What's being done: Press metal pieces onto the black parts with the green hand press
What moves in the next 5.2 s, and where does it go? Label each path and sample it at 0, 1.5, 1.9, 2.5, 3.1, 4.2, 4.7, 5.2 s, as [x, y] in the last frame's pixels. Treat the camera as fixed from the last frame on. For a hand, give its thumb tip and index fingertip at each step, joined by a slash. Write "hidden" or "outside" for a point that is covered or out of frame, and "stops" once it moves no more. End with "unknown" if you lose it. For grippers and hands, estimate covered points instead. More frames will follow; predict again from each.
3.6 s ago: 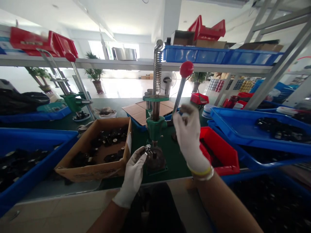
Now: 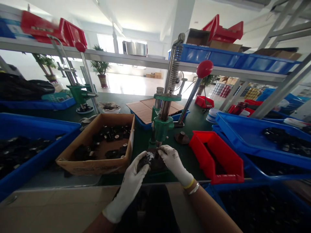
press lever with red knob: [194, 91] [200, 105] [194, 129] [188, 157] [193, 89] stops
black plastic part: [147, 159] [152, 149] [152, 150] [152, 152] [150, 146] hidden hidden hidden
left hand: [150, 164]/[146, 152] [152, 151]/[153, 144] [152, 152]/[152, 145] [152, 154]/[152, 146] [152, 151]/[147, 147] unknown
right hand: [159, 151]/[156, 150] [204, 66]/[208, 90] unknown

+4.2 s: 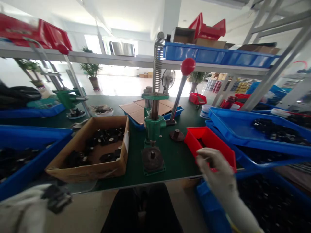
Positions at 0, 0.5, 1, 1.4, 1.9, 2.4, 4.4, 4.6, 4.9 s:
press lever with red knob: [182, 86] [182, 86] [182, 86] [182, 86] [182, 86] [182, 86] hidden [189, 137] [181, 151]
black plastic part: hidden hidden [78, 151] [87, 157] [140, 168] [141, 150] [147, 149] [147, 148] [146, 151]
small metal piece: hidden hidden hidden [210, 145] [155, 148] [155, 148] hidden hidden hidden

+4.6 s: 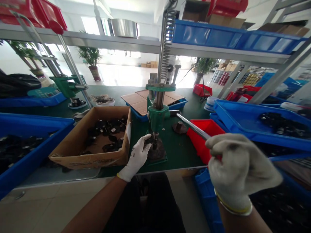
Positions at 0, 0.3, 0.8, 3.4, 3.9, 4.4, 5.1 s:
press lever with red knob: [196, 129] [185, 143] [185, 140] [191, 73] stops
black plastic part: hidden hidden hidden [110, 129] [122, 193] [136, 176] [136, 166]
left hand: [150, 144]/[151, 136] [150, 145]/[150, 137] [150, 146]/[150, 137] [112, 131]/[112, 130] [125, 173]/[126, 163] [135, 177]/[134, 160] [139, 170]/[134, 156]
right hand: [216, 157]/[210, 162] [191, 172]/[189, 182] [187, 169]/[186, 182] unknown

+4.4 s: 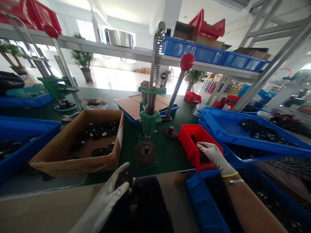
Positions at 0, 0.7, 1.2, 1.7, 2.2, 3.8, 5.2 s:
press lever with red knob: [179, 83] [179, 83] [179, 83] [179, 83] [179, 83] [184, 137] [195, 128]
black plastic part: [126, 181] [126, 170] [137, 148] [140, 142] [141, 141] [143, 144] [141, 145]
small metal piece: hidden [200, 140] [147, 146] [146, 146] hidden hidden hidden
left hand: [125, 181]/[125, 164] [129, 173]/[125, 160] [139, 151]/[135, 142] [141, 144]/[138, 138] [143, 144]/[142, 136] [141, 148]/[143, 139] [142, 148]/[142, 139]
right hand: [196, 146]/[195, 145] [199, 141]/[200, 140] [149, 148]/[149, 149] [149, 149]/[146, 148] [158, 147]/[154, 146] [195, 158]/[189, 170] [200, 130]/[209, 117]

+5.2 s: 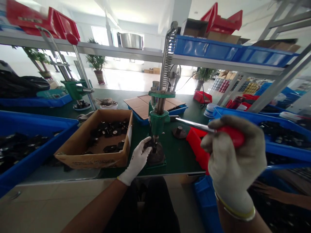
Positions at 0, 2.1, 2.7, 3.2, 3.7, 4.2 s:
press lever with red knob: [207, 129] [191, 84] stops
black plastic part: hidden hidden [102, 127] [142, 172] [143, 153] [150, 141]
small metal piece: hidden hidden [215, 139] [156, 143] [155, 145] hidden
left hand: [151, 147]/[150, 138] [101, 139]/[101, 137] [110, 133]/[110, 125] [150, 178]/[146, 162] [144, 156]/[141, 145] [153, 144]/[150, 135]

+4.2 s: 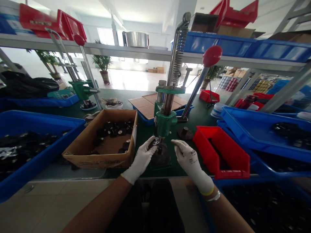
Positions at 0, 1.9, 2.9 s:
press lever with red knob: [200, 82] hidden [194, 147]

